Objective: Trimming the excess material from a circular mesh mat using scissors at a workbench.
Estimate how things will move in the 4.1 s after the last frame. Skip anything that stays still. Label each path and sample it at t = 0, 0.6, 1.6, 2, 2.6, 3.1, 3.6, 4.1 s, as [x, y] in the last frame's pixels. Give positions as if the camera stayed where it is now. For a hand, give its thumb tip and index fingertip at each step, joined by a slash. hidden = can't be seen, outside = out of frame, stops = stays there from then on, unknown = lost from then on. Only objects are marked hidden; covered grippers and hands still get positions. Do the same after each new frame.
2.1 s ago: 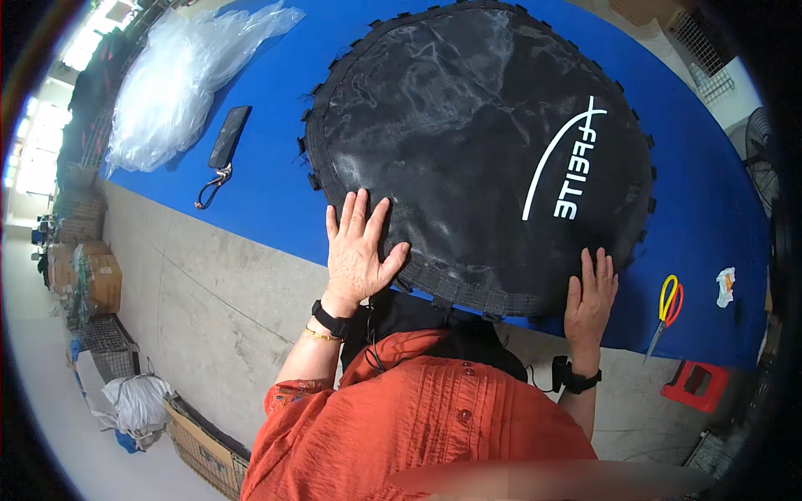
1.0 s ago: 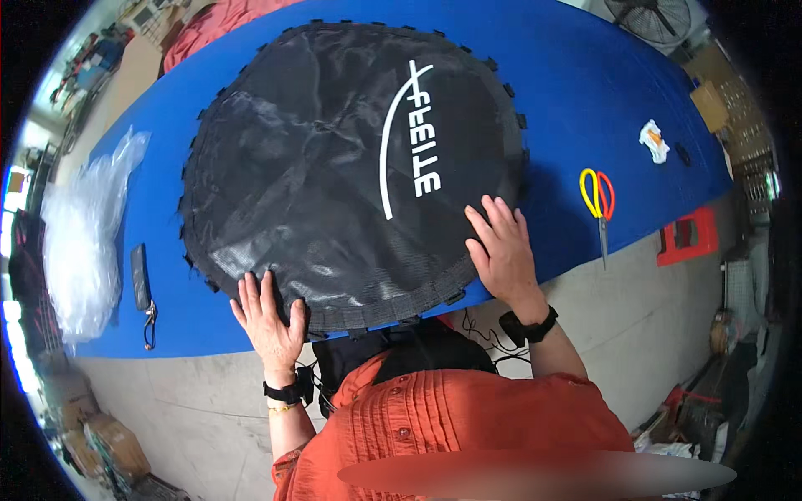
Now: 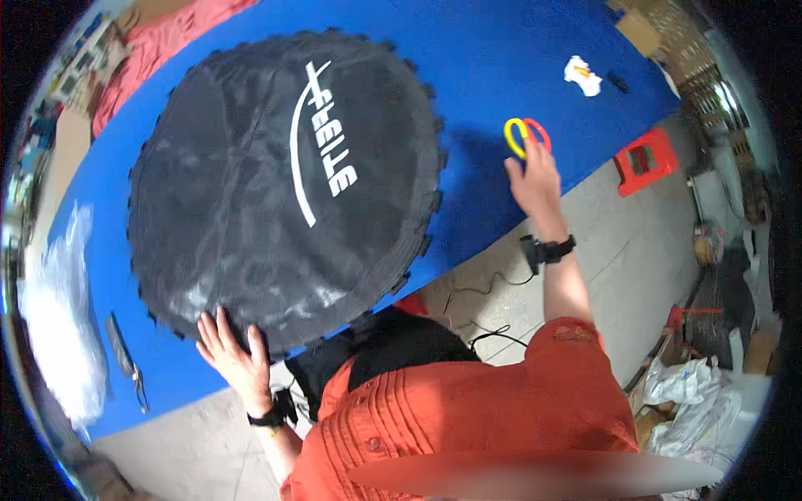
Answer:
scissors with red and yellow handles: [531, 148] [532, 142] [359, 286] [339, 294] [325, 277] [319, 284] [310, 319] [296, 316]
left hand: [251, 327]/[216, 309] [255, 319]/[223, 302] [284, 333]/[268, 311] [322, 335]/[303, 307] stops
right hand: [511, 160]/[529, 137] [527, 142]/[539, 142] [396, 255]/[391, 237] [364, 280]/[360, 253] [353, 266]/[351, 242] [348, 268]/[344, 245] [342, 297]/[336, 274] [330, 295]/[322, 270]

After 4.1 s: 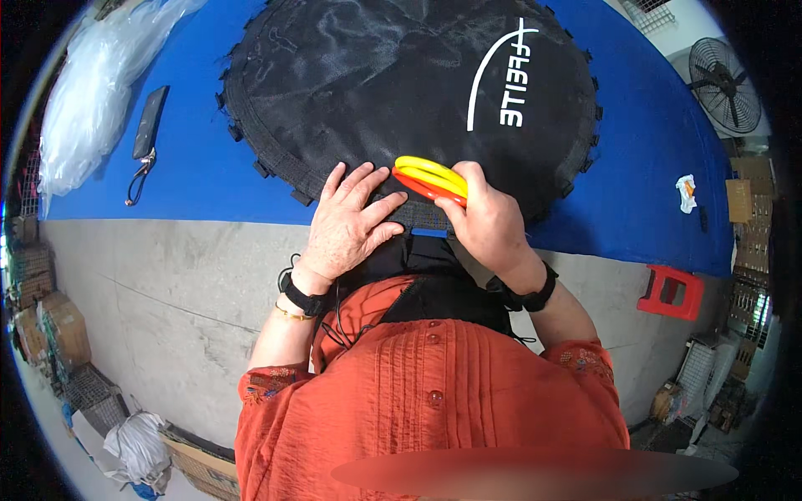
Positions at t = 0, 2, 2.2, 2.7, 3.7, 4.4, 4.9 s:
scissors with red and yellow handles: [449, 187] [414, 186] [416, 186] [410, 185] [425, 184] [529, 188] [508, 189]
left hand: [402, 230]/[401, 196] [388, 230]/[377, 193] [388, 231]/[375, 193] [388, 231]/[369, 192] [391, 229]/[385, 190] stops
right hand: [441, 199]/[454, 173] [422, 200]/[436, 176] [423, 202]/[436, 175] [416, 202]/[428, 169] [430, 201]/[449, 177] [522, 201]/[538, 177] [504, 200]/[511, 170]

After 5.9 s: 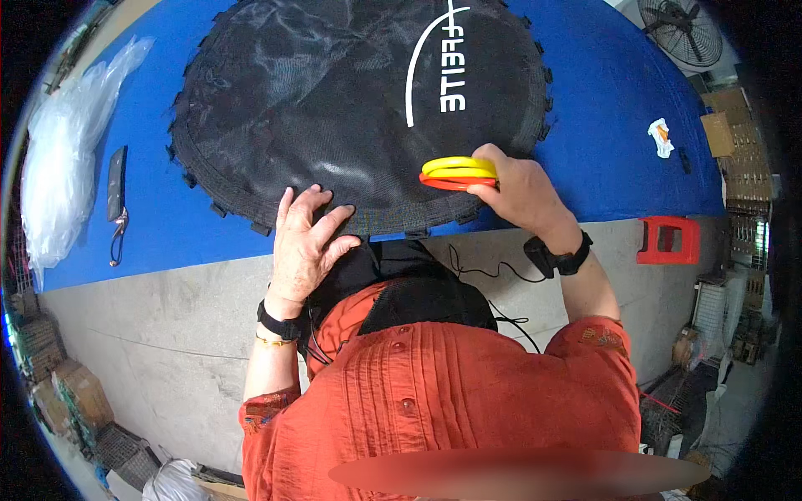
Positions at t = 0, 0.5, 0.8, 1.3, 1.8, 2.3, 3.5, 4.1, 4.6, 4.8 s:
scissors with red and yellow handles: [476, 175] [423, 188] [405, 155] [369, 172] [435, 159] [528, 102] [456, 109] [461, 118] [462, 111] [468, 122]
right hand: [471, 187]/[477, 162] [427, 191]/[432, 176] [411, 169]/[419, 152] [385, 179]/[391, 167] [441, 168]/[450, 158] [522, 113]/[539, 97] [455, 125]/[472, 104] [457, 131]/[471, 109] [462, 128]/[476, 107] [465, 137]/[479, 115]

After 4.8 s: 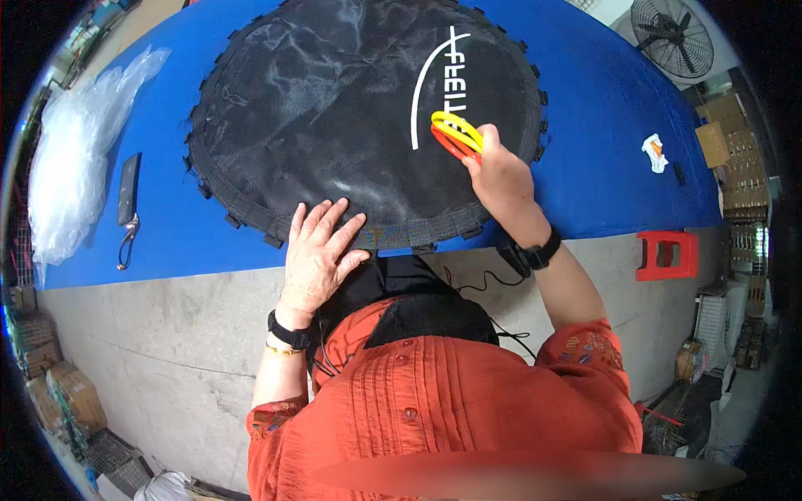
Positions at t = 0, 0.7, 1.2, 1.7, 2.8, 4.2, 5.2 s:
scissors with red and yellow handles: [469, 144] [454, 197] [438, 196] [446, 190] [382, 178] [318, 191] [322, 192]
left hand: [369, 256]/[359, 215] [368, 255]/[355, 216] [369, 255]/[344, 223] [370, 256]/[344, 224] [340, 249]/[317, 221] stops
right hand: [467, 158]/[479, 137] [448, 208]/[458, 175] [432, 213]/[438, 178] [439, 206]/[449, 171] [378, 195]/[387, 162] [327, 206]/[332, 180] [325, 211]/[331, 179]

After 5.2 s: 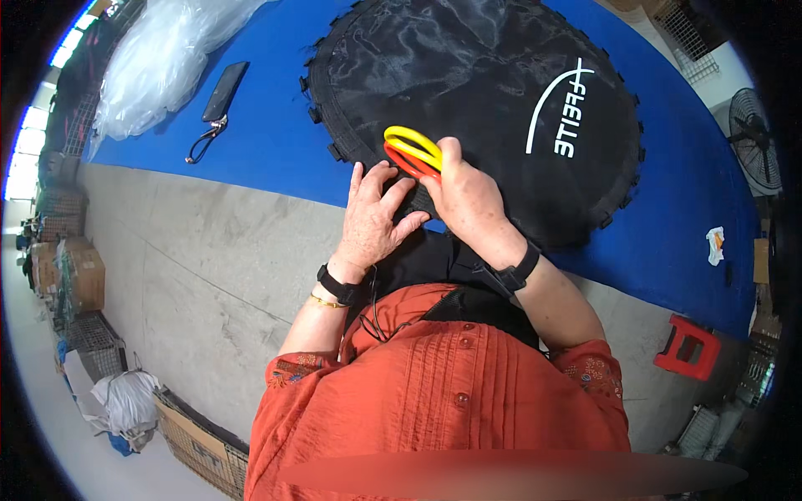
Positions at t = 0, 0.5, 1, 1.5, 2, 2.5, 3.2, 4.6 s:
scissors with red and yellow handles: [427, 160] [430, 160] [426, 161] [461, 184] [443, 181] [481, 187] [499, 191] [475, 187]
right hand: [424, 179]/[441, 152] [430, 178]/[447, 155] [427, 180]/[445, 157] [456, 200]/[473, 174] [440, 198]/[457, 172] [475, 199]/[493, 173] [491, 201]/[510, 176] [470, 204]/[488, 172]

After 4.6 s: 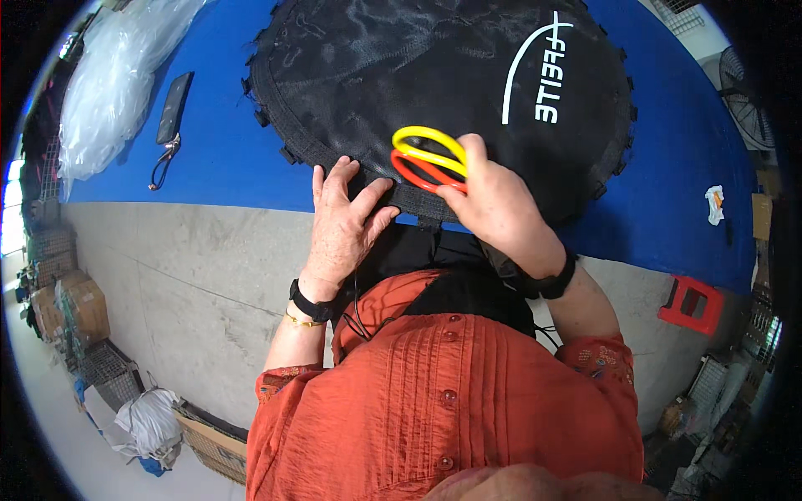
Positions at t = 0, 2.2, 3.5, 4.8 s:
scissors with red and yellow handles: [449, 168] [541, 142] [570, 185] [463, 127]
round black mesh mat: [441, 78] [446, 73] [487, 80] [469, 75]
left hand: [393, 213]/[386, 180] [382, 210]/[367, 172] [400, 195]/[401, 186] [412, 180]/[399, 150]
right hand: [444, 187]/[462, 150] [525, 154]/[552, 132] [557, 188]/[582, 171] [455, 140]/[480, 113]

